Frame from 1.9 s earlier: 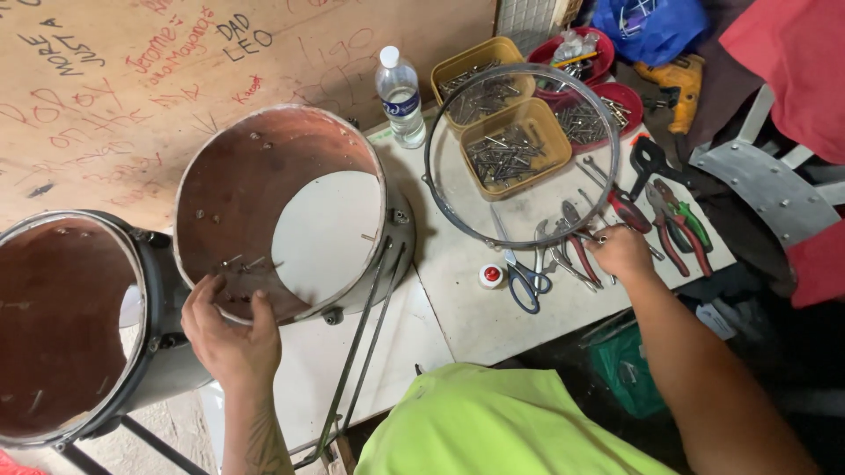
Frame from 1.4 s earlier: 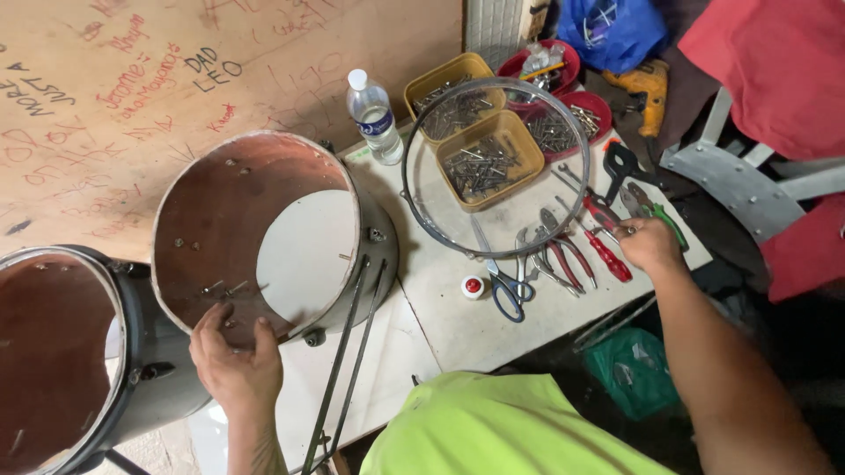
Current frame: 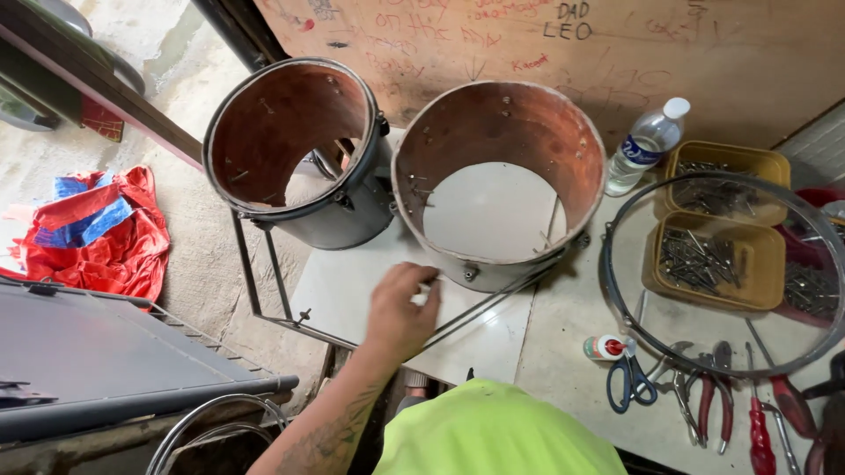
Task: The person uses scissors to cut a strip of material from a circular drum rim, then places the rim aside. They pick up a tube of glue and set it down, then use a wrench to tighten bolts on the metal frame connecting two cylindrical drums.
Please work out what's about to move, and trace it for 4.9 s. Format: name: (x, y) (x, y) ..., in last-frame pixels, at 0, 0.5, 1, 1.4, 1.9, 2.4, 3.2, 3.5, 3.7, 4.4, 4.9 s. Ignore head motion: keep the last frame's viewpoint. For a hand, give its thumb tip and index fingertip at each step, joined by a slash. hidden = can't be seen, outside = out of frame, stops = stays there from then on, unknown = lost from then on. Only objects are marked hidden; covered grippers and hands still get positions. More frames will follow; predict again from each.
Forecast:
small metal combination wrench: hidden (460, 272) (458, 195) (461, 198) (461, 196) (458, 198) (456, 183) (423, 160) (419, 158) (419, 182) (409, 165)
slim metal wrench: hidden (435, 234) (391, 206) (398, 197) (395, 191) hidden hidden hidden hidden hidden hidden
left hand: (437, 285)/(440, 273) (444, 243)/(447, 242) (391, 213)/(395, 217) (393, 201)/(402, 200) (394, 197)/(400, 187) (395, 204)/(398, 179) (399, 204)/(402, 182) (396, 202)/(402, 191) stops

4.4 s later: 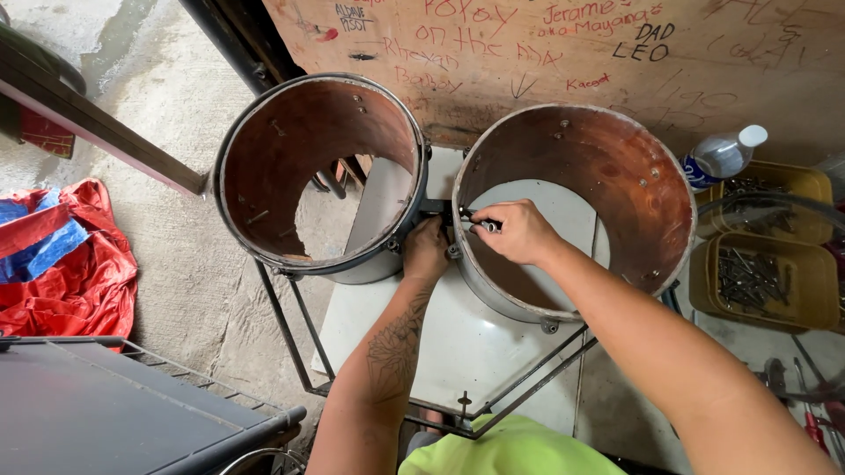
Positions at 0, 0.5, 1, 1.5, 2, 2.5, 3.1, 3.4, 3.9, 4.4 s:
small metal combination wrench: (481, 222) (469, 203) (475, 183) (483, 171) (494, 170) (479, 219) (476, 238) (476, 240) (476, 223) (481, 175)
right hand: (479, 227)/(473, 218) (464, 206)/(462, 199) (466, 181)/(467, 183) (470, 166)/(470, 175) (494, 161)/(492, 170) (483, 224)/(474, 217) (485, 247)/(481, 248) (484, 242)/(481, 242) (487, 225)/(471, 217) (473, 180)/(474, 176)

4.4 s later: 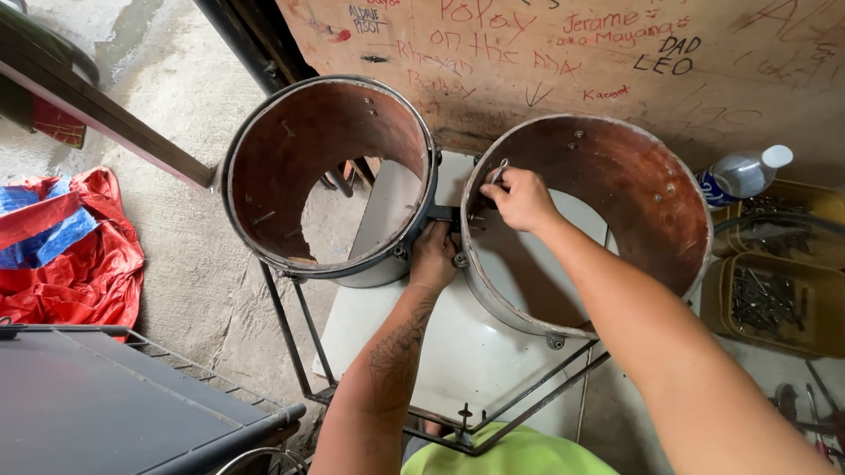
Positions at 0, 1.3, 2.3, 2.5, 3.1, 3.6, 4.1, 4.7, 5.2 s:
small metal combination wrench: (491, 185) (496, 222) (490, 238) (489, 242) (486, 252) (485, 250) (485, 248) (488, 251) (489, 253)
right hand: (483, 190)/(484, 185) (492, 222)/(492, 215) (491, 245)/(488, 236) (488, 251)/(487, 242) (493, 255)/(487, 253) (493, 250)/(483, 247) (495, 256)/(490, 255) (495, 255)/(490, 256) (495, 254)/(482, 254)

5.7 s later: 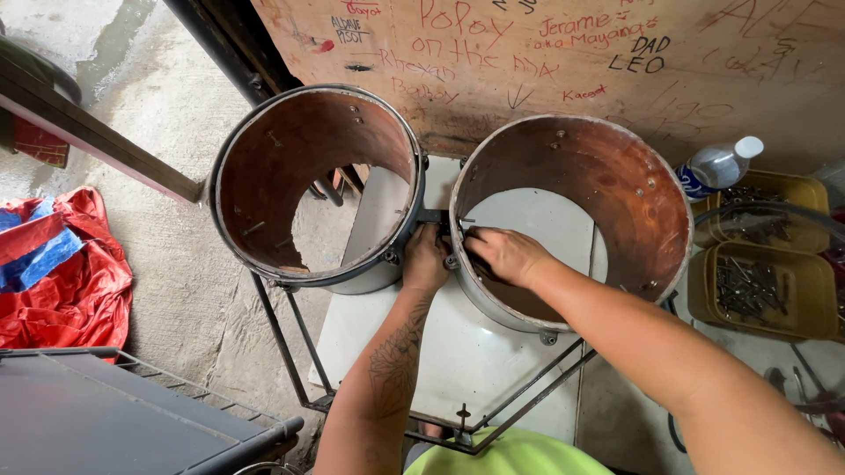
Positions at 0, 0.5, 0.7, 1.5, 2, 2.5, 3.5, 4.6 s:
small metal combination wrench: (474, 241) (471, 241) (472, 240) (474, 247) (472, 213) (475, 197) (468, 195) (481, 191)
right hand: (478, 247)/(474, 247) (473, 249)/(468, 243) (474, 250)/(467, 244) (479, 243)/(476, 240) (461, 222)/(465, 210) (471, 207)/(468, 195) (462, 194)/(463, 186) (491, 167)/(492, 170)

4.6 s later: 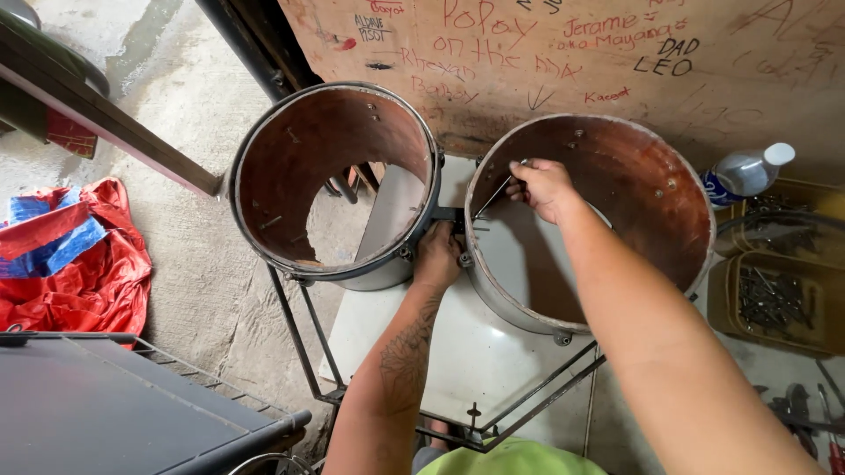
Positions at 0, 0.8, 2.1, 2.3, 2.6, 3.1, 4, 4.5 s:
small metal combination wrench: (499, 190) (507, 182) (494, 241) (492, 246) (490, 253) (488, 248) (487, 246) (485, 242)
right hand: (511, 166)/(511, 169) (514, 174)/(509, 178) (498, 250)/(489, 245) (494, 258)/(495, 254) (503, 262)/(504, 262) (494, 264)/(490, 252) (501, 273)/(496, 251) (500, 264)/(495, 255)

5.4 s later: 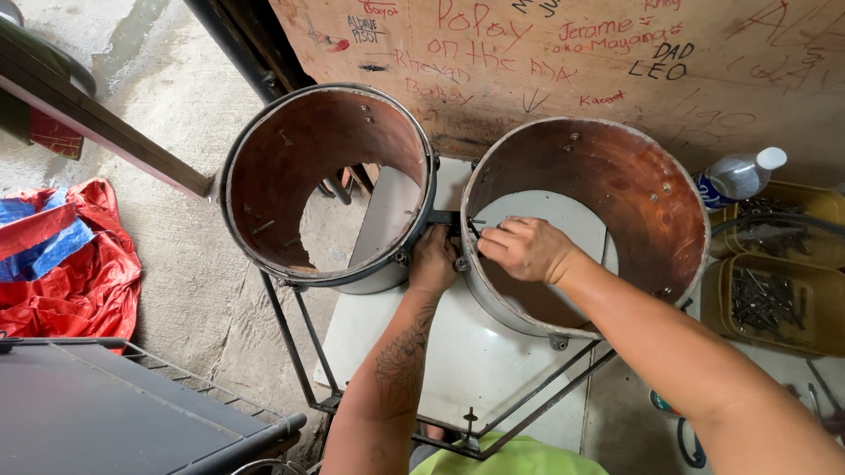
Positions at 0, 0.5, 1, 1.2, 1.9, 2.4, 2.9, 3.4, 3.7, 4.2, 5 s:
small metal combination wrench: (481, 236) (481, 219) (484, 177) (485, 172) (519, 183) (526, 278) (526, 306) (534, 296) (539, 291) stops
left hand: (446, 247)/(450, 241) (445, 245)/(446, 242) (444, 244)/(445, 241) (443, 244)/(446, 238) (443, 251)/(445, 236) (445, 252)/(445, 237) (444, 259)/(440, 260) (441, 277)/(435, 282) (442, 283)/(436, 285) (432, 277)/(430, 284) (442, 271)/(439, 277)
right hand: (489, 251)/(481, 244) (477, 224)/(484, 215) (484, 170)/(483, 163) (485, 158)/(487, 152) (513, 173)/(507, 165) (525, 283)/(516, 274) (520, 304)/(514, 293) (531, 293)/(526, 276) (537, 286)/(534, 270) stops

